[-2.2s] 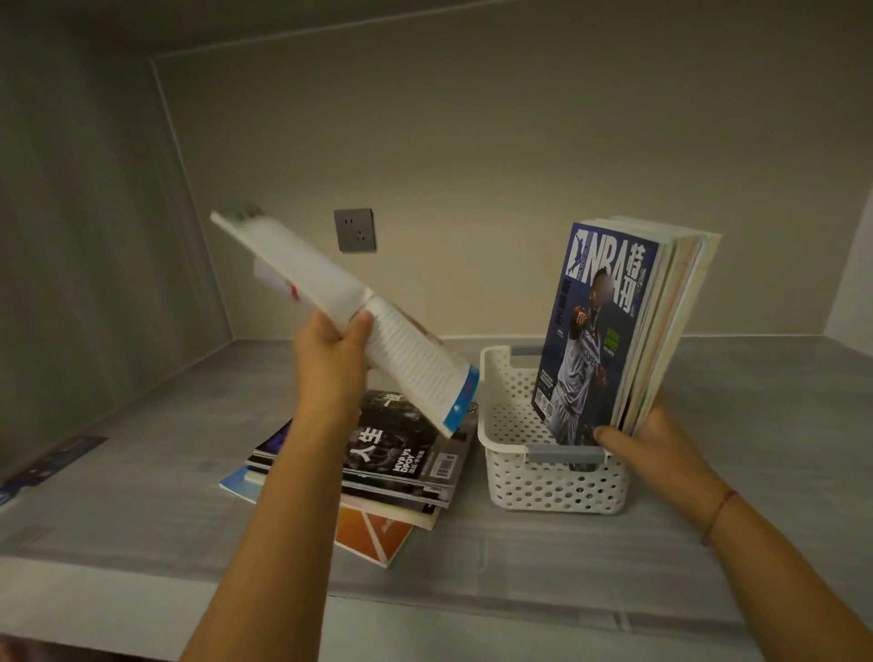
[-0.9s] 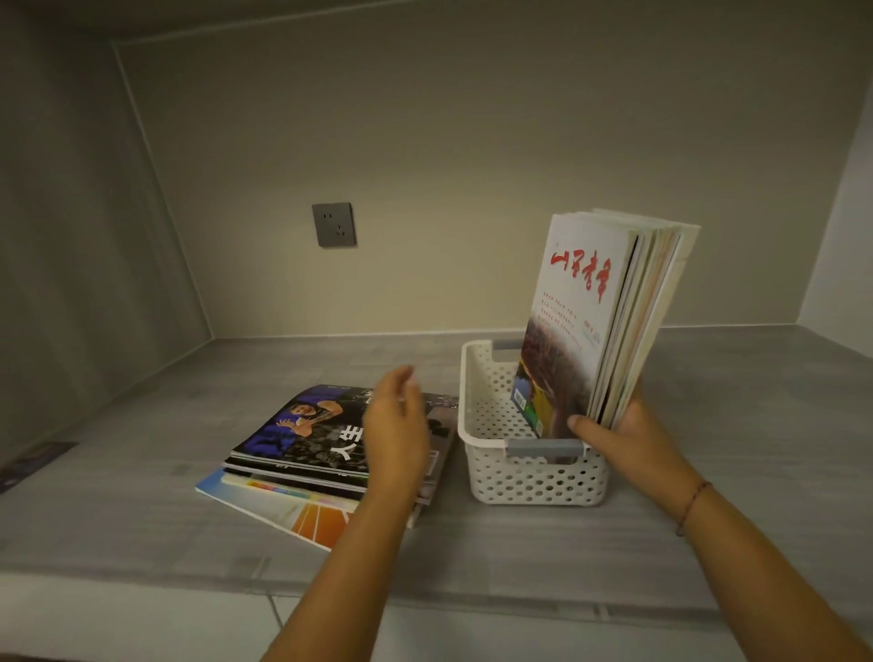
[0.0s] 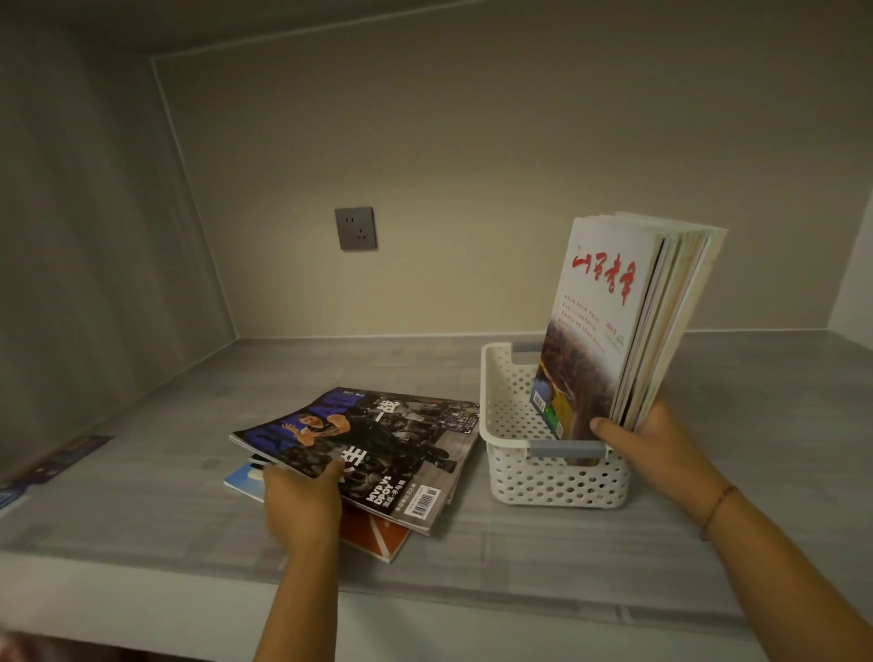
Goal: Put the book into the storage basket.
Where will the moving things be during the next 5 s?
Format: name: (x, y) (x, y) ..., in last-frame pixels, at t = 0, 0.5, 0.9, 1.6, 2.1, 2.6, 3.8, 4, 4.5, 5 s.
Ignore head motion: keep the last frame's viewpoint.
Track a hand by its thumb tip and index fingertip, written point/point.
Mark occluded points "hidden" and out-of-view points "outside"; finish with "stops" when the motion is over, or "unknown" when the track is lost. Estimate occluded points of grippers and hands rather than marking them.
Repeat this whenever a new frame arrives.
NBA magazine with black and white covers and blue lettering: (366, 446) (361, 431) (408, 290) (577, 314) (579, 315) (592, 324) (600, 333) stops
magazine with green Celtics cover: hidden (373, 434) (373, 434) (373, 434) (373, 434) (373, 434) (365, 456) (364, 455) (363, 432) (431, 300)
left hand: (338, 462)/(292, 469) (333, 415)/(330, 413) (421, 287)/(420, 282) (597, 365)/(587, 333) (581, 373)/(584, 395) (616, 392)/(604, 356) (343, 468)/(247, 469) (332, 469)/(253, 481) (333, 431)/(333, 432) (440, 277)/(439, 265)
right hand: (586, 421)/(607, 364) (585, 422)/(605, 365) (586, 422)/(603, 367) (575, 424)/(597, 358) (574, 424)/(596, 360) (575, 425)/(595, 359) (584, 422)/(601, 379) (584, 423)/(597, 384) (581, 424)/(597, 379) (580, 420)/(599, 373)

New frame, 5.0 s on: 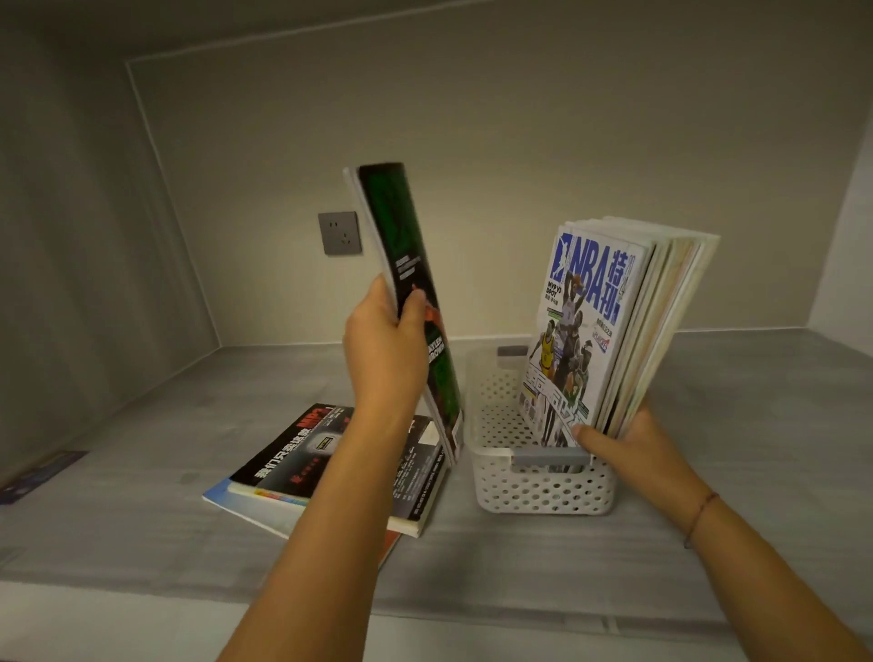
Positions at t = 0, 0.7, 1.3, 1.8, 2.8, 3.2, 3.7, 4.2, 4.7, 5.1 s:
magazine with green Celtics cover: (409, 308) (552, 303) (579, 326) (611, 254) stops
magazine with black MP3 advert: (327, 456) (327, 456) (327, 456) (327, 456) (333, 434) (484, 282) (578, 342) (572, 348) stops
left hand: (419, 284)/(418, 272) (548, 297)/(548, 290) (608, 380)/(592, 335) (439, 392)/(415, 372) (299, 394)/(303, 386) (484, 305)/(487, 292) (573, 394)/(573, 360) (409, 406)/(402, 382) (311, 481)/(237, 482) (323, 473)/(231, 476)
right hand: (565, 426)/(584, 378) (564, 430)/(587, 365) (560, 427)/(584, 357) (565, 429)/(579, 389) (565, 426)/(575, 392) (565, 432)/(582, 381) (559, 423)/(583, 364) (568, 427)/(579, 388) stops

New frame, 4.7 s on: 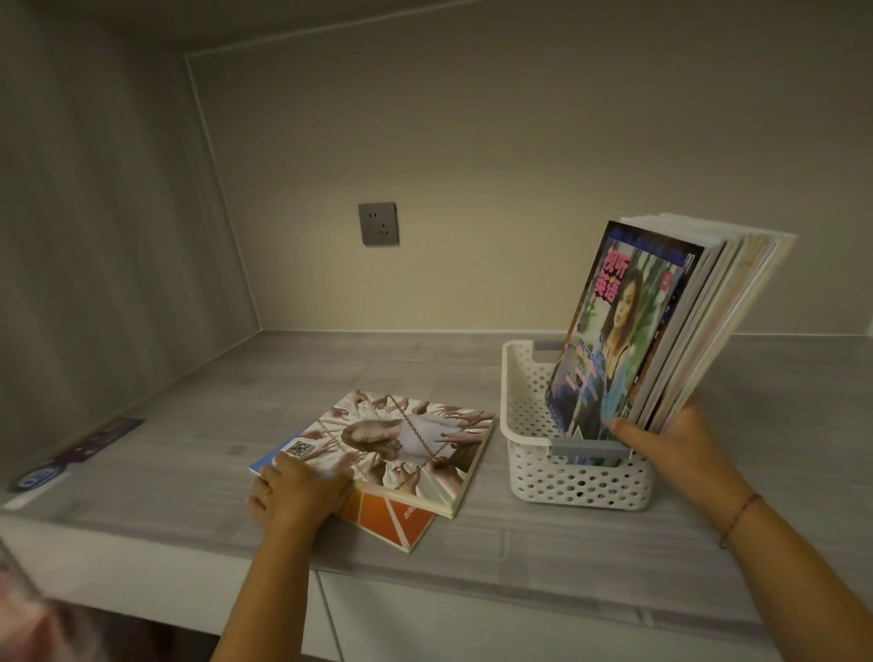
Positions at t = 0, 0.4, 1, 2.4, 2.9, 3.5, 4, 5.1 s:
magazine with woman surrounded by hands on cover: (390, 442) (388, 446) (387, 458) (608, 336) (601, 347) stops
magazine with text-filled back and red-blue front: hidden hidden hidden (394, 443) (396, 449) (377, 473) (369, 475) (443, 299)
blue and orange running-track magazine: (371, 509) (371, 509) (371, 509) (371, 509) (371, 509) (434, 437) (375, 463) (375, 463)
left hand: (349, 459)/(280, 455) (360, 452)/(275, 449) (333, 460)/(316, 463) (624, 377)/(605, 361) (384, 450)/(300, 447) (351, 460)/(257, 460) (335, 457)/(304, 459) (421, 273)/(427, 271)
right hand: (605, 420)/(619, 377) (605, 420)/(616, 382) (604, 420)/(615, 383) (601, 420)/(621, 364) (606, 421)/(617, 387) stops

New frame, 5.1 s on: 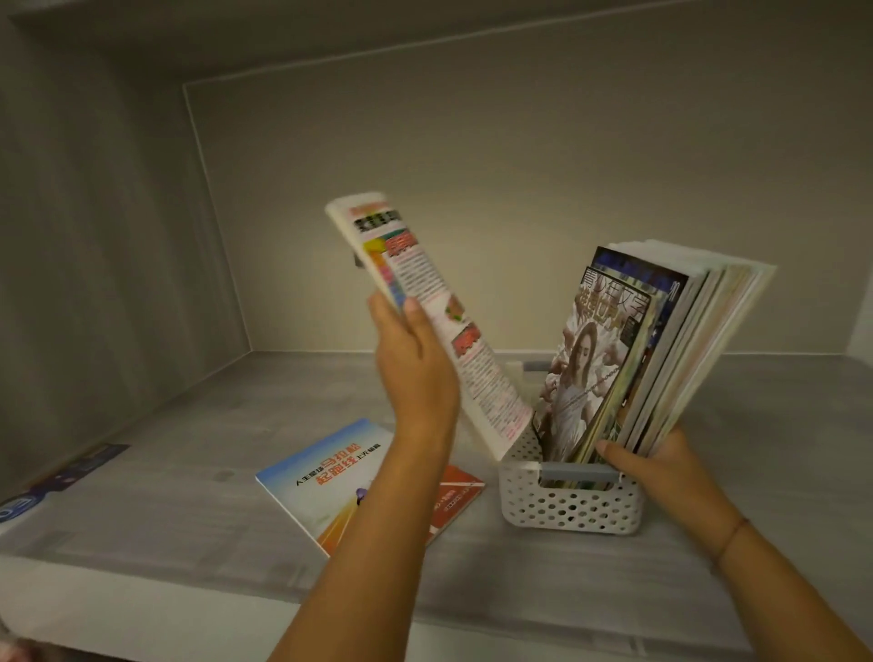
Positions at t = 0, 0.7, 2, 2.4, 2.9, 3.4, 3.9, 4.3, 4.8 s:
magazine with text-filled back and red-blue front: (432, 325) (590, 357) (586, 364) stops
blue and orange running-track magazine: (362, 489) (362, 489) (367, 494) (370, 494) (381, 495) (385, 481) (383, 465) (383, 445) (528, 313)
left hand: (410, 299)/(416, 297) (597, 434)/(599, 395) (346, 460)/(277, 448) (333, 476)/(245, 472) (333, 466)/(304, 460) (349, 448)/(309, 446) (344, 456)/(300, 439) (367, 415)/(374, 416) (534, 317)/(528, 323)
right hand: (597, 444)/(599, 411) (587, 445)/(607, 392) (593, 443)/(599, 404) (598, 445)/(595, 404) (592, 442)/(596, 407) (587, 439)/(595, 400) (585, 443)/(593, 406) (591, 443)/(594, 407) (586, 446)/(602, 402)

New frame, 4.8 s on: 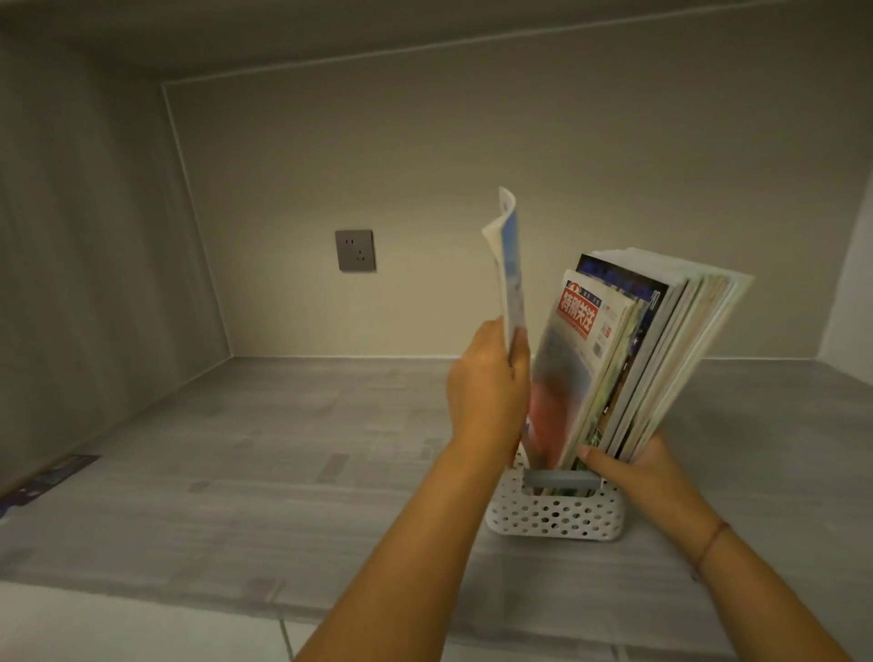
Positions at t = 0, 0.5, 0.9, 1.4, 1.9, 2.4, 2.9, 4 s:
white perforated storage basket: (551, 480) (551, 480) (551, 480) (551, 475) (635, 477) (836, 493) outside outside
bunch of magazines with dark blue NBA cover: (679, 359) (679, 359) (680, 359) (682, 358) (787, 359) outside outside outside
magazine with green Celtics cover: (632, 281) (632, 281) (632, 281) (633, 282) (730, 282) outside outside outside
magazine with text-filled back and red-blue front: (569, 371) (569, 371) (569, 371) (609, 354) (702, 359) outside outside outside
blue and orange running-track magazine: (511, 321) (567, 369) (563, 369) (560, 377) (639, 378) (840, 385) outside outside
left hand: (519, 323)/(513, 330) (591, 418)/(571, 381) (584, 430)/(569, 383) (492, 418)/(523, 427) (582, 424)/(597, 425) (778, 433)/(766, 416) outside outside
right hand: (570, 452)/(586, 408) (576, 451)/(591, 394) (574, 448)/(592, 395) (581, 446)/(594, 409) (675, 449)/(680, 417) outside outside outside

